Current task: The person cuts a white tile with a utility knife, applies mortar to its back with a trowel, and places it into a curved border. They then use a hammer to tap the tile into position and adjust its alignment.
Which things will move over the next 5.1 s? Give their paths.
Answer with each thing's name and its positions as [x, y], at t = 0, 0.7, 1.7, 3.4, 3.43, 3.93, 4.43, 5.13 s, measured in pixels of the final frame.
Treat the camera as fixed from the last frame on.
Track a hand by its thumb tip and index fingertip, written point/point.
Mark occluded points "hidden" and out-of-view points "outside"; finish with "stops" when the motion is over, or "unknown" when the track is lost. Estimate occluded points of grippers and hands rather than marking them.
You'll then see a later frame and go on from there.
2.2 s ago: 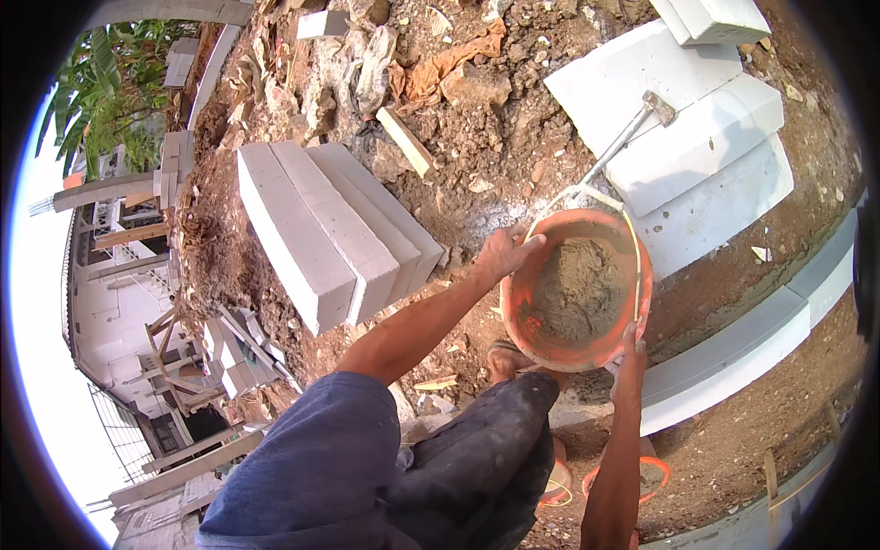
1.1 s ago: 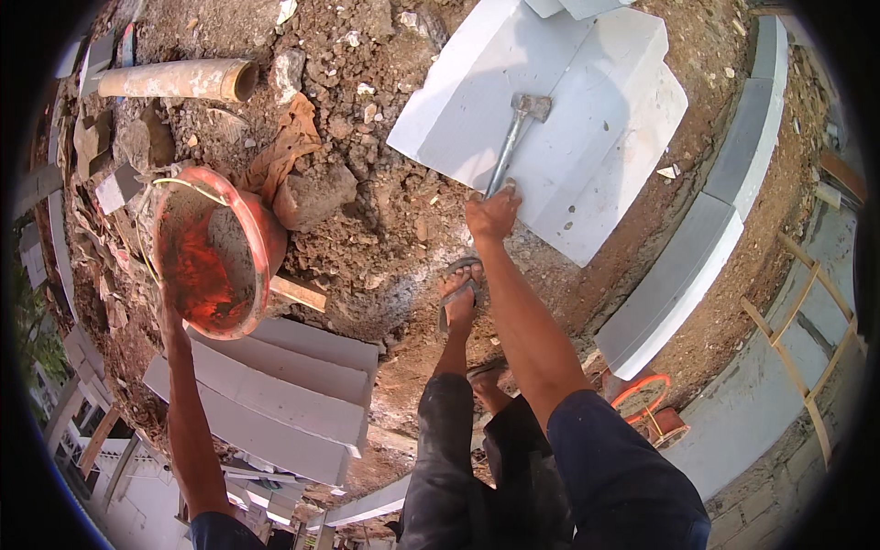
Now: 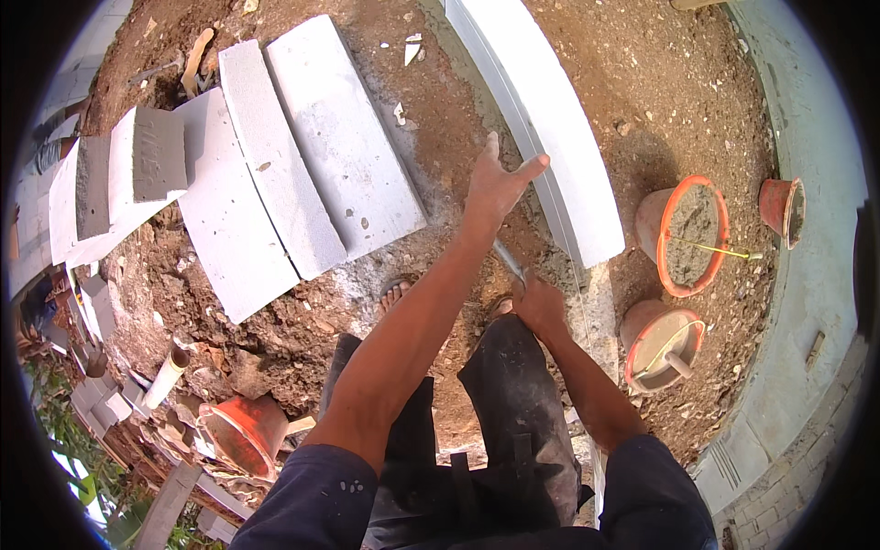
metal-handled hatchet: [509, 260] [454, 126] [479, 97] [644, 290] [644, 291] [646, 224] [621, 218] [619, 217]
white concrete block: [547, 144] [547, 120] [541, 110] [562, 157] [561, 154] [550, 133] [543, 136] [546, 140]
left hand: [546, 161]/[488, 141] [564, 129]/[515, 109] [564, 130]/[512, 107] [554, 115]/[516, 100] [552, 114]/[514, 99] [541, 107]/[522, 94] stops
right hand: [513, 281]/[526, 277] [465, 158]/[484, 143] [487, 124]/[510, 107] [624, 329]/[609, 316] [628, 327]/[613, 316] [644, 225]/[641, 240] [625, 228]/[623, 242] [622, 221]/[623, 233]

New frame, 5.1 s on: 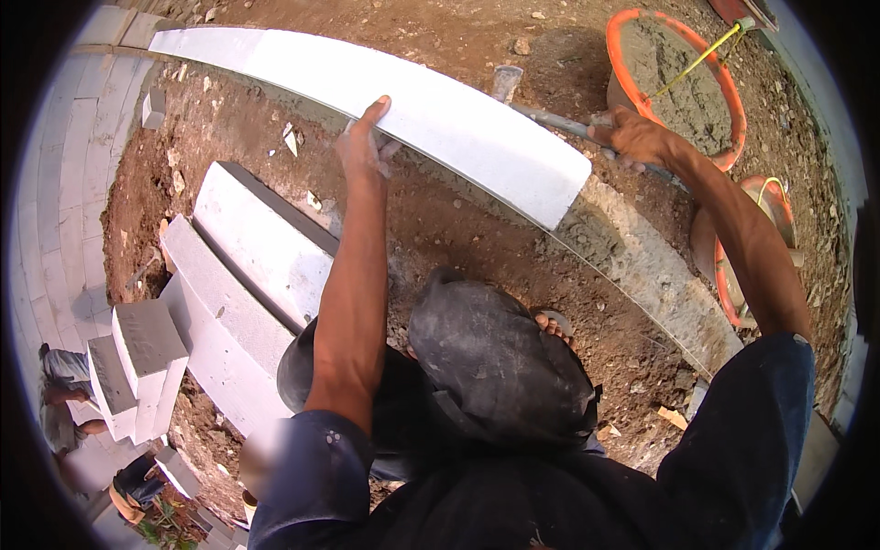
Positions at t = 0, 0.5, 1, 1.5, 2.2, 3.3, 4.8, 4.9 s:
metal-handled hatchet: [561, 124] [526, 71] [412, 40] outside outside outside [508, 115] [601, 215]
white concrete block: [426, 120] [429, 109] [409, 98] [406, 94] [400, 99] [402, 99] [420, 109] [425, 110]
left hand: [386, 99]/[377, 107] [401, 93]/[384, 103] [409, 102]/[385, 113] [427, 83]/[381, 120] [418, 89]/[381, 127] [420, 89]/[382, 121] [401, 94]/[374, 111] [398, 91]/[370, 108]
right hand: [583, 130]/[601, 145] [555, 89]/[568, 102] [432, 40]/[450, 48] outside outside outside/[332, 6] [561, 173]/[570, 200] [647, 274]/[630, 303]

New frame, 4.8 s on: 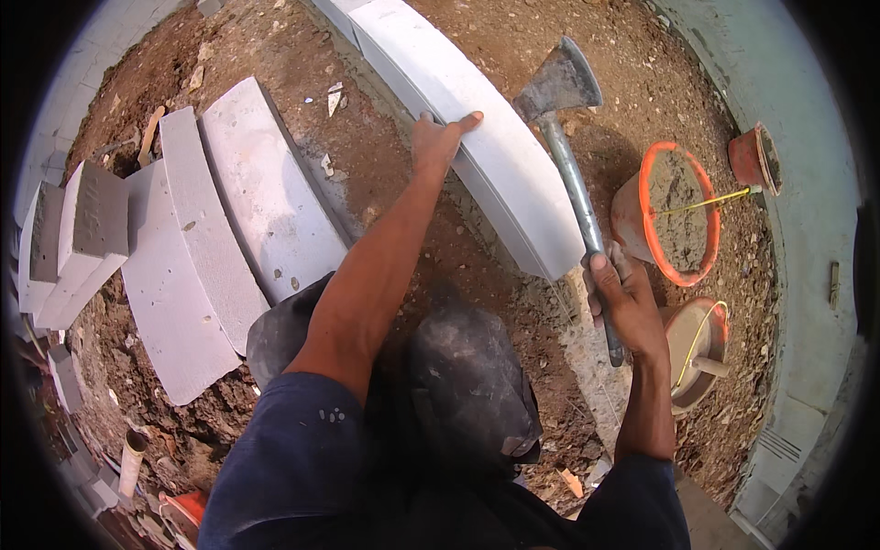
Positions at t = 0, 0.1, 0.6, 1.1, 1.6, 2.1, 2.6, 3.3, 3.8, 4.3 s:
metal-handled hatchet: [575, 186] [605, 287] [565, 328] [574, 345] [559, 260] [601, 174] [503, 10] [449, 39] [497, 31] [632, 190]
right hand: [597, 246]/[585, 268] [627, 340]/[602, 359] [579, 323]/[571, 334] [584, 350]/[566, 363] [557, 323]/[549, 333] [588, 243]/[576, 250] [511, 64]/[512, 97] [475, 56]/[493, 85] [511, 85]/[521, 119] [599, 263]/[585, 269]

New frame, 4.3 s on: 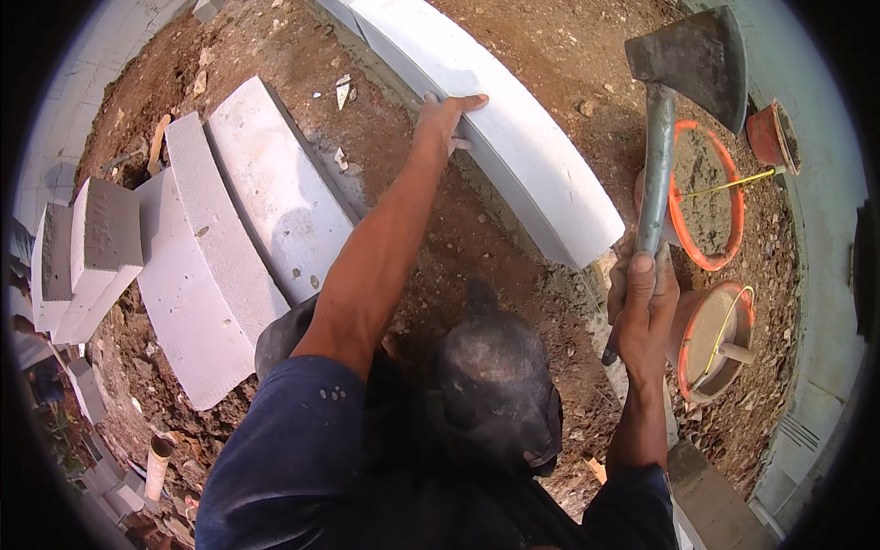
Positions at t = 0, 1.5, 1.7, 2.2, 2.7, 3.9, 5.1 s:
metal-handled hatchet: [657, 172] [597, 260] [614, 264] [631, 252] [575, 230] [512, 74] [435, 6]
white concrete block: [502, 124] [504, 136] [499, 132] [515, 146] [510, 129] [498, 112] [481, 110]
left hand: [489, 101]/[438, 101] [487, 94]/[435, 90] [488, 102]/[431, 96] [515, 129]/[449, 114] [517, 123]/[455, 109] [524, 126]/[462, 111] [520, 137]/[459, 120]
right hand: [627, 249]/[612, 256] [594, 310]/[586, 326] [607, 325]/[587, 346] [595, 309]/[575, 337] [580, 278]/[569, 300] [547, 104]/[560, 132] [465, 31]/[483, 59]

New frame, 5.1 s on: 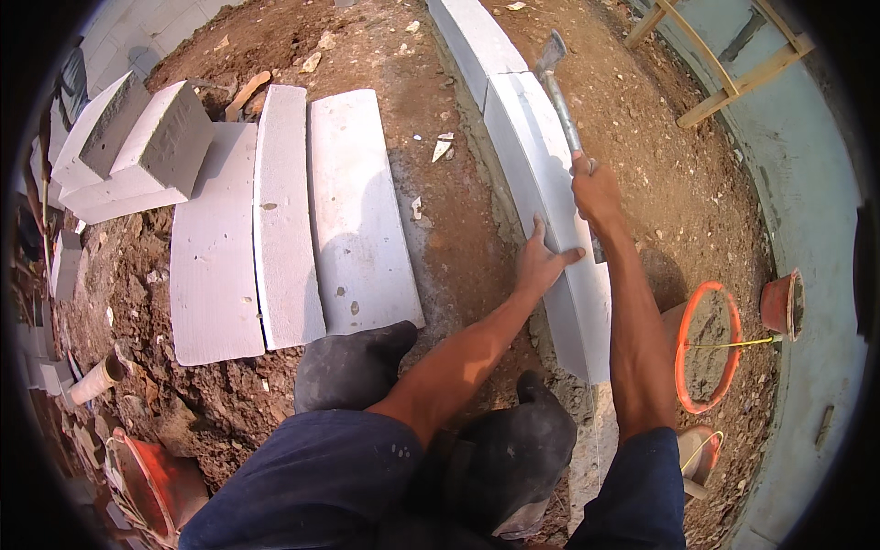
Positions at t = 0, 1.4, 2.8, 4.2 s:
metal-handled hatchet: [564, 115] [626, 127] [557, 166] [640, 251]
white concrete block: [558, 220] [560, 228] [549, 239] [545, 230]
left hand: [581, 256]/[534, 219] [544, 181]/[526, 174] [542, 205]/[549, 149] [537, 209]/[531, 134]
right hand: [580, 151]/[580, 178] [624, 168]/[620, 198] [570, 181]/[561, 189] [650, 302]/[634, 314]

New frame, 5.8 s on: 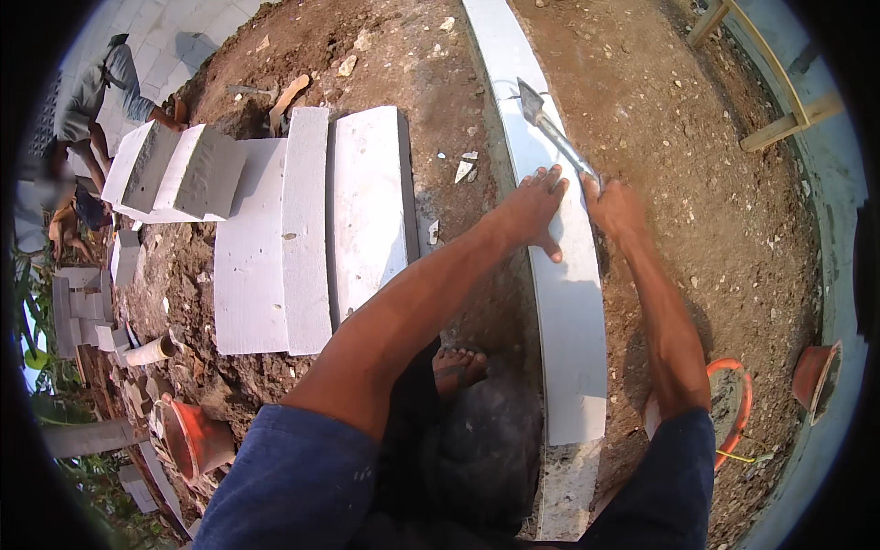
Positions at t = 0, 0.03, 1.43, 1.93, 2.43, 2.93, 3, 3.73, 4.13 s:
metal-handled hatchet: [561, 143] [559, 140] [643, 408] [594, 326] [594, 326] [599, 306] [593, 295] [606, 229] [653, 214]
white concrete block: [564, 261] [563, 258] [550, 276] [542, 279] [543, 277] [557, 286] [553, 279] [561, 277] [569, 273]
left hand: [549, 258]/[560, 177] [548, 259]/[559, 178] [533, 243]/[569, 191] [524, 242]/[566, 193] [520, 234]/[568, 189] [538, 246]/[576, 194] [535, 245]/[571, 192] [544, 250]/[579, 197] [544, 246]/[576, 191]
right hand: [582, 168]/[602, 190] [581, 169]/[602, 190] [630, 445]/[601, 462] [599, 349]/[593, 366] [602, 347]/[597, 355] [606, 324]/[604, 327] [607, 318]/[603, 325] [604, 245]/[603, 259] [648, 256]/[648, 270]

